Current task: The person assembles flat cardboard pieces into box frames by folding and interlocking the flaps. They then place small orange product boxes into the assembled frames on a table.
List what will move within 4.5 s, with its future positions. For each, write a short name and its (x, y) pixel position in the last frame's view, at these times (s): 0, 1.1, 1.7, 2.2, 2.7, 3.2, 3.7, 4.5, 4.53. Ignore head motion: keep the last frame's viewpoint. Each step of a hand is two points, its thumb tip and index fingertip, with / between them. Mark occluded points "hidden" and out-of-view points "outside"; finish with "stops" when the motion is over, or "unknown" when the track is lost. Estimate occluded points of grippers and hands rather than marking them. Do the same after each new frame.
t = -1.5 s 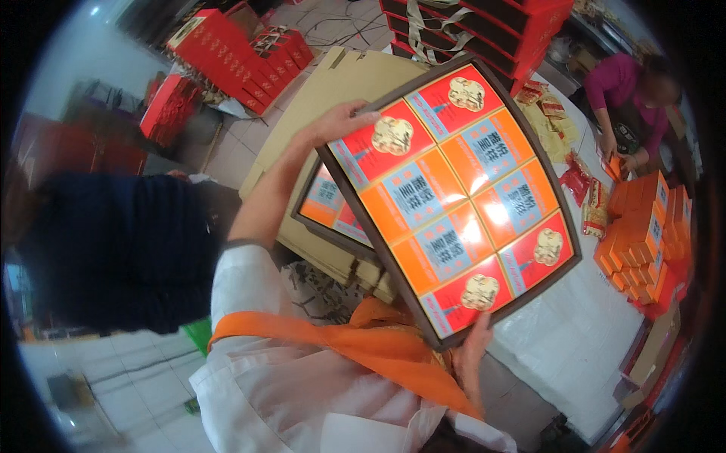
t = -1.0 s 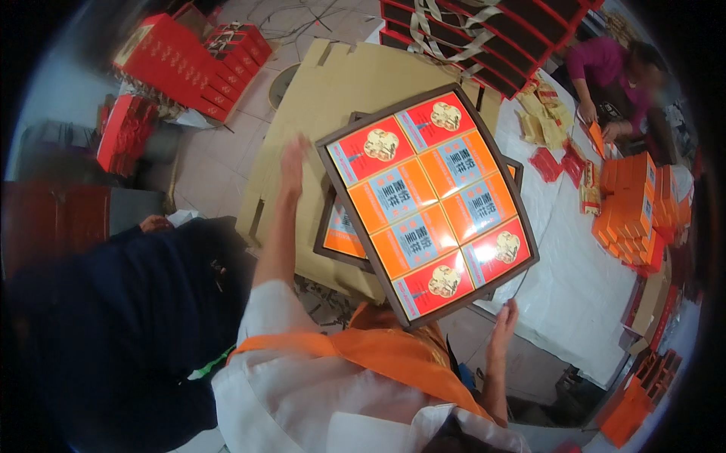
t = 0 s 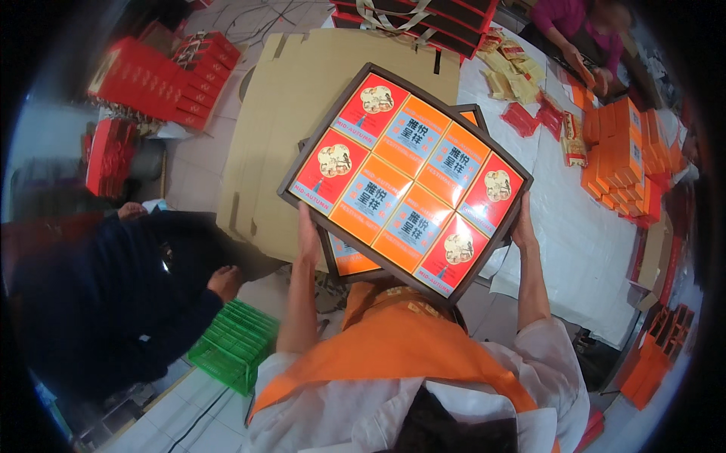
brown tray filled with orange and red boxes: (413, 181) (403, 177) (404, 176) (302, 61) (206, 51) (292, 88) (282, 94) (266, 86) (266, 86)
brown tray filled with orange and red boxes: (354, 258) (340, 260) (345, 247) (234, 141) (169, 92) (277, 133) (277, 138) (278, 130) (278, 130)
foldable tan and brown cardboard tray: (306, 102) (306, 102) (306, 102) (306, 102) (306, 102) (306, 102) (306, 102) (330, 147) (334, 157)
left hand: (302, 203)/(318, 195) (312, 246)/(311, 234) (319, 231)/(331, 238) (218, 128)/(230, 139) (154, 87)/(166, 90) (261, 127)/(269, 131) (263, 140)/(269, 146) (301, 190)/(285, 178) (301, 190)/(284, 178)
right hand: (528, 192)/(503, 188) (499, 207)/(492, 205) (521, 212)/(502, 201) (463, 66)/(451, 63) outside (340, 62)/(339, 67) (321, 57)/(331, 59) (477, 224)/(497, 230) (479, 229)/(498, 233)

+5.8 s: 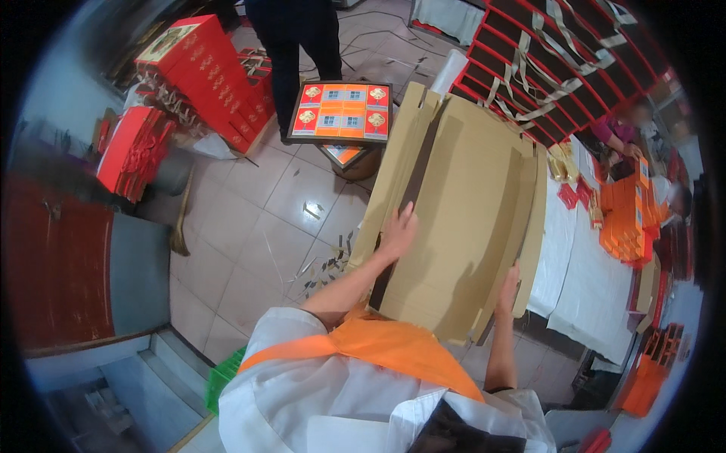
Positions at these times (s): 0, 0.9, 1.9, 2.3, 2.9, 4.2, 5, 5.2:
foldable tan and brown cardboard tray: (454, 221) (456, 229) (462, 230) (479, 214) (488, 221) (484, 197) stops
left hand: (414, 224)/(405, 201) (407, 231)/(403, 223) (365, 277)/(389, 260) (420, 282)/(424, 276) (457, 305)/(479, 304) (460, 275)/(470, 268) (438, 283)/(430, 270) (440, 284)/(430, 271)
right hand: (512, 270)/(517, 261) (506, 277)/(522, 270) (511, 323)/(506, 303) (479, 298)/(485, 294) (474, 305)/(478, 298) (468, 295)/(476, 269) (465, 289)/(474, 276) (473, 294)/(482, 285)

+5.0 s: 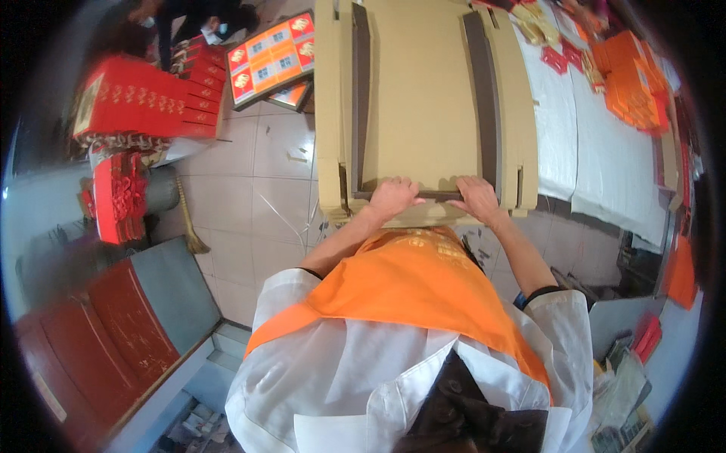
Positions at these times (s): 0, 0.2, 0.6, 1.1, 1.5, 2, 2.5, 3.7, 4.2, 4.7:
foldable tan and brown cardboard tray: (422, 102) (423, 102) (431, 126) (432, 116) (428, 124) (422, 124) (427, 120) (423, 127) (424, 133) (424, 133)
left hand: (420, 204)/(406, 192) (421, 205)/(406, 193) (426, 229)/(411, 218) (423, 211)/(405, 199) (421, 216)/(409, 203) (410, 215)/(407, 205) (388, 214)/(378, 204) (369, 80)/(350, 66) (371, 60)/(370, 63) (375, 58)/(359, 63)
right hand: (453, 203)/(460, 187) (464, 208)/(470, 196) (473, 228)/(481, 217) (469, 209)/(473, 190) (455, 221)/(453, 204) (453, 210)/(450, 199) (469, 213)/(471, 197) (482, 78)/(496, 70) (476, 73)/(473, 71) (472, 65)/(477, 70)

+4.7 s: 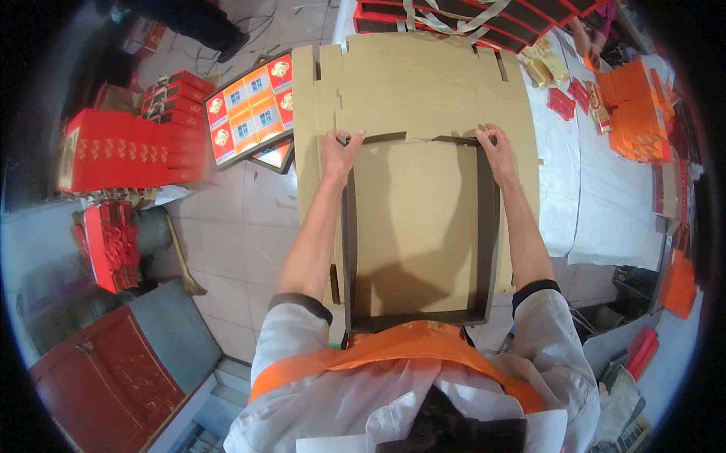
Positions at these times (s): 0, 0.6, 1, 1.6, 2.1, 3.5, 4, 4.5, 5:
foldable tan and brown cardboard tray: (420, 226) (416, 227) (417, 236) (419, 238) (418, 226) (452, 231) (544, 256) (578, 209) (581, 211)
foldable tan and brown cardboard tray: (417, 74) (417, 74) (417, 74) (417, 74) (417, 74) (417, 74) (417, 74) (417, 74) (455, 200)
left hand: (362, 134)/(343, 137) (355, 146)/(349, 136) (353, 174)/(358, 150) (393, 160)/(392, 129) (374, 141)/(375, 136) (382, 309)/(365, 283) (490, 321)/(481, 297) (476, 305)/(464, 287) (325, 209)/(306, 214)
right hand: (478, 132)/(483, 136) (480, 143)/(486, 131) (497, 158)/(486, 137) (468, 164)/(458, 134) (462, 147)/(464, 133) (503, 257)/(512, 241) (571, 290)/(578, 270) (593, 255)/(597, 252) (526, 204)/(536, 198)

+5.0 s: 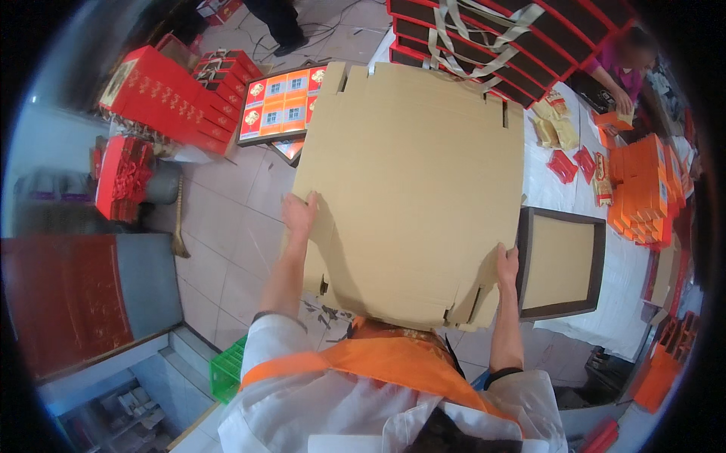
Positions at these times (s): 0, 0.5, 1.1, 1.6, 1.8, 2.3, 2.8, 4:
foldable tan and brown cardboard tray: (408, 193) (416, 201) (425, 228) (417, 226) (422, 225) (416, 239) (413, 239) (400, 223)
left hand: (312, 197)/(295, 197) (300, 217)/(305, 206) (357, 276)/(349, 260) (361, 262)/(344, 256) (352, 260)/(336, 252) (337, 309)/(349, 294) (330, 327)/(344, 308) (416, 323)/(440, 321)
right hand: (500, 245)/(513, 243) (516, 262)/(518, 253) (517, 298)/(509, 284) (467, 285)/(493, 264) (482, 283)/(505, 268) (479, 310)/(480, 291) (497, 338)/(483, 326) (458, 332)/(463, 323)

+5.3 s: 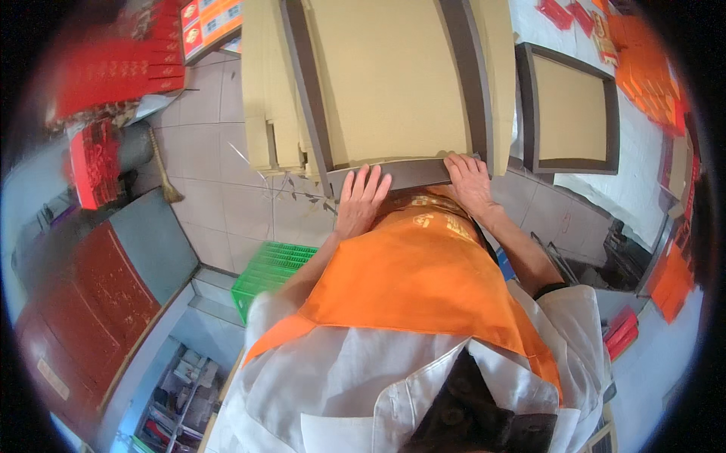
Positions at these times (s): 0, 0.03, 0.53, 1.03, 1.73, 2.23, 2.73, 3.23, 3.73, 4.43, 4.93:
foldable tan and brown cardboard tray: (391, 79) (385, 73) (386, 61) (378, 66) (373, 60) (375, 67) (374, 76) (376, 81) (374, 79) (375, 82) (371, 86)
left hand: (382, 193)/(390, 171) (376, 191)/(378, 167) (377, 195)/(377, 165) (378, 187)/(370, 176) (356, 190)/(333, 173) (302, 72)/(282, 55) (294, 13)/(298, 10) (294, 3)/(275, 19) (286, 11)/(274, 9) (281, 31)/(283, 7) (288, 41)/(285, 4)
right hand: (451, 184)/(446, 157) (449, 184)/(445, 156) (450, 183)/(449, 159) (449, 181)/(451, 165) (463, 171)/(463, 160) (469, 43)/(485, 28) outside outside outside (422, 4)/outside (419, 7)/outside

